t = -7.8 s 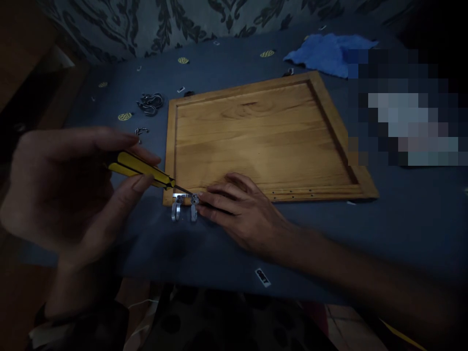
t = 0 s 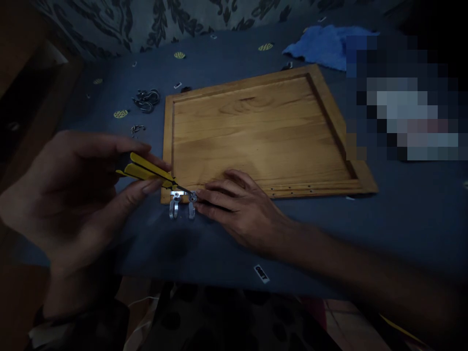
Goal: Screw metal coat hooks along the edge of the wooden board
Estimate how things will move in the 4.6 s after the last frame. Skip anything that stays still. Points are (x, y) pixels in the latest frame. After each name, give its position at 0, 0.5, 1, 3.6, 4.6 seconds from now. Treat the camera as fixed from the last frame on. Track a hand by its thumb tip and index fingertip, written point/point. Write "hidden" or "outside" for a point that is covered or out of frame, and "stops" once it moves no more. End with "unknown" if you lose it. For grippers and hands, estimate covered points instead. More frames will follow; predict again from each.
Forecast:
yellow and black screwdriver: (156, 174) hidden hidden (174, 190) (167, 186)

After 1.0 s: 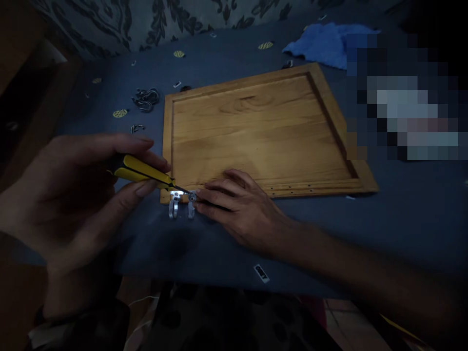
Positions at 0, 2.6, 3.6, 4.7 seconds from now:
yellow and black screwdriver: hidden (173, 190) (166, 186) (167, 179)

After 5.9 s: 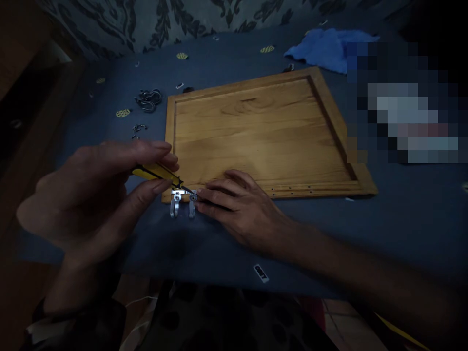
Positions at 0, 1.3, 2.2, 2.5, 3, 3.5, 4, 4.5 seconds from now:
yellow and black screwdriver: (165, 176) (155, 174) (161, 176) (165, 179) (168, 182) (190, 159) (203, 146) (204, 152)
left hand: (168, 188)/(158, 146) (158, 180)/(135, 140) (167, 186)/(157, 147) (166, 184)/(172, 157) (169, 184)/(184, 160) unknown

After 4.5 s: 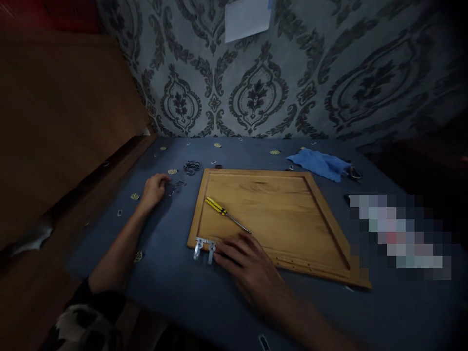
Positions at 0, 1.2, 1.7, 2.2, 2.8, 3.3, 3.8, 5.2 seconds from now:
left hand: (175, 180)/(172, 174) (178, 187)/(175, 183) unknown

